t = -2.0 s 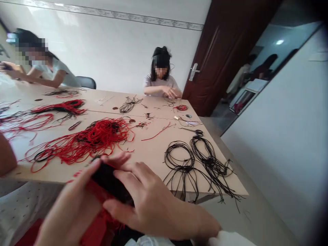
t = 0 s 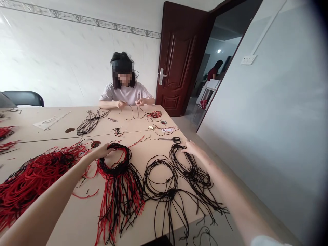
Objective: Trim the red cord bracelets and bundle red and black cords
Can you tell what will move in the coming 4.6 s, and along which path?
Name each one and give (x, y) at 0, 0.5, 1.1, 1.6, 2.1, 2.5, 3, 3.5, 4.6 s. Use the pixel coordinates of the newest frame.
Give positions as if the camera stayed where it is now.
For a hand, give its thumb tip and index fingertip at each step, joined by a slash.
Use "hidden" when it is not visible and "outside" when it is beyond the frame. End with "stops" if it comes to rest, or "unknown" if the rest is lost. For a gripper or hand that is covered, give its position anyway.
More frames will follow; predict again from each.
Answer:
red and black cord bundle: (118, 181) outside stops
black cord bracelet bundle: (165, 191) (165, 190) (156, 202) outside hidden outside outside outside outside
left hand: (116, 150)/(114, 149) (149, 167)/(148, 160) (142, 187)/(146, 195) unknown
right hand: (181, 149)/(181, 145) (155, 166)/(155, 163) (161, 188)/(153, 180) outside unknown

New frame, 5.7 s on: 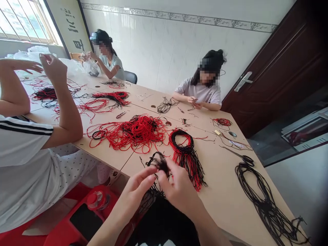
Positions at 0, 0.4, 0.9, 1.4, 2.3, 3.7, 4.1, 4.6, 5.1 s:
black cord bracelet bundle: (158, 174) (107, 209) (118, 201) (127, 195) (115, 147) (122, 156) (125, 154) (115, 154) (116, 155)
red cord bracelet: hidden hidden (134, 127) (144, 55) (139, 47) (187, 107) (145, 142) (162, 117) (189, 108)
left hand: (153, 172)/(157, 167) (114, 191)/(122, 200) unknown
right hand: (155, 173)/(151, 172) (140, 143)/(145, 146) (129, 120)/(130, 119) outside outside (199, 68)/(204, 70) (148, 139)/(144, 142) (181, 98)/(182, 112) (227, 60)/(225, 77)

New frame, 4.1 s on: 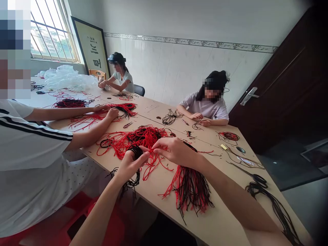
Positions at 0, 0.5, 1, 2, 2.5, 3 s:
black cord bracelet bundle: (132, 164) (123, 163) (123, 164) (130, 182) (107, 201) hidden
red cord bracelet: (151, 154) (168, 131) (193, 124) (150, 177) (110, 177) hidden
left hand: (152, 153)/(149, 156) (137, 146)/(132, 151) (136, 146)/(133, 149) (138, 172)/(141, 166) (109, 177)/(112, 188) unknown
right hand: (154, 150)/(150, 154) (186, 115)/(187, 128) (227, 86)/(226, 100) (147, 157)/(148, 157) (126, 214)/(120, 209) (131, 154)/(133, 155)

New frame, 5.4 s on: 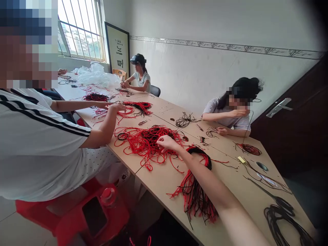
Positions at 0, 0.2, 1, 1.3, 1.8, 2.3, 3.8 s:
black cord bracelet bundle: hidden (130, 212) (132, 164) (137, 155) (153, 177) (154, 169) (135, 167)
red cord bracelet: hidden (149, 144) (171, 91) (165, 125) (168, 144) (162, 159) (170, 149)
right hand: (154, 141)/(154, 143) (146, 141)/(147, 140) (179, 75)/(179, 82) (167, 101)/(173, 110) (177, 109)/(181, 115) (166, 160)/(160, 158) (207, 144)/(199, 143)

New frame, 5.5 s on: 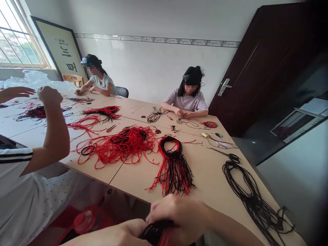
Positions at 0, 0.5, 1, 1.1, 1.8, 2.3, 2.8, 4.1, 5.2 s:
black cord bracelet bundle: (158, 232) (197, 234) (208, 216) (205, 205) (173, 161) (174, 158) stops
black cord bracelet bundle: (254, 200) (254, 200) (254, 200) (254, 200) (254, 200) (254, 200) (257, 202) (116, 224) (149, 195)
right hand: (159, 242)/(147, 237) outside (232, 210)/(234, 229) (229, 193)/(231, 211) (180, 153)/(180, 154) (234, 160)/(235, 157) (238, 166)/(238, 165) (133, 212)/(130, 212) (152, 196)/(153, 195)

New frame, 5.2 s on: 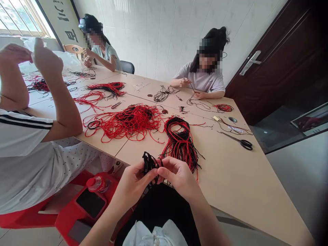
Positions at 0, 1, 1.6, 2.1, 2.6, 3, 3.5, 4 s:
black cord bracelet bundle: (152, 169) (159, 170) (170, 163) (184, 167) (179, 173) (181, 173) (186, 173) (179, 172)
left hand: (159, 169)/(161, 167) (166, 181)/(164, 173) unknown
right hand: (155, 171)/(156, 170) (160, 167)/(159, 171) (169, 165)/(169, 163) (183, 166)/(183, 168) (180, 168)/(179, 171) (175, 169)/(178, 168) (183, 166)/(185, 165) (169, 181)/(168, 170)

